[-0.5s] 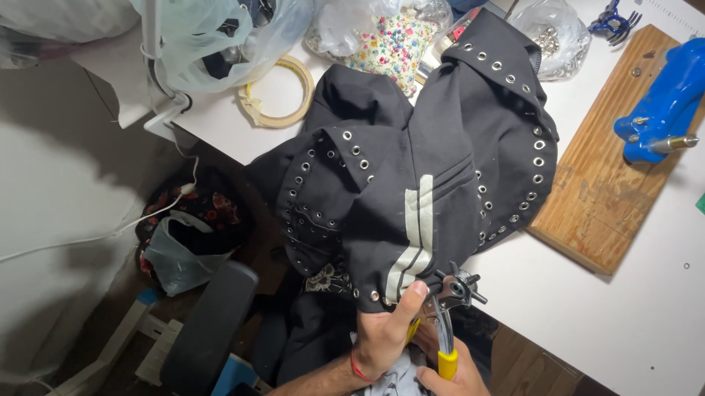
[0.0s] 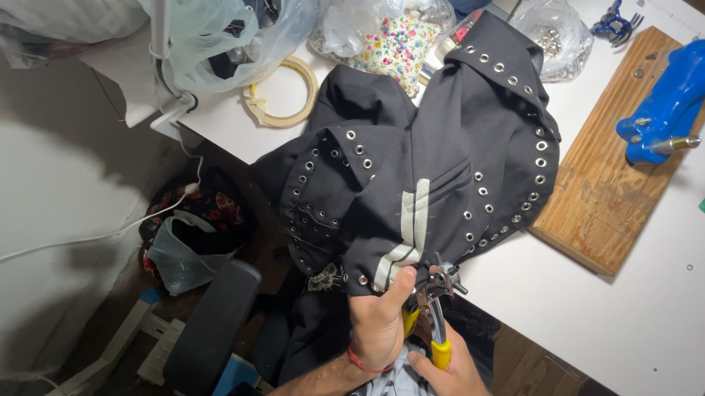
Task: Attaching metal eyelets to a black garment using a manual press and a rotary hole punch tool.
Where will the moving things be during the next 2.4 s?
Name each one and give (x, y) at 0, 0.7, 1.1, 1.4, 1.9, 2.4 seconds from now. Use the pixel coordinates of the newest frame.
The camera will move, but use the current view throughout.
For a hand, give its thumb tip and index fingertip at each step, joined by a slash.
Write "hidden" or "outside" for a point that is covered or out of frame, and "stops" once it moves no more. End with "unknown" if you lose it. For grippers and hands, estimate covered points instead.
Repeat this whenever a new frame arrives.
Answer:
rotary hole punch with yellow handles: (434, 308) (440, 298) stops
left hand: (410, 266)/(394, 254) (422, 263)/(418, 262) (423, 262)/(428, 266) (424, 263)/(424, 265) (425, 265)/(418, 261) (425, 265)/(429, 267)
right hand: (408, 350)/(407, 306) (423, 342)/(409, 312) (423, 337)/(420, 324) (428, 336)/(421, 317) (418, 325)/(419, 313) (415, 330)/(418, 320)

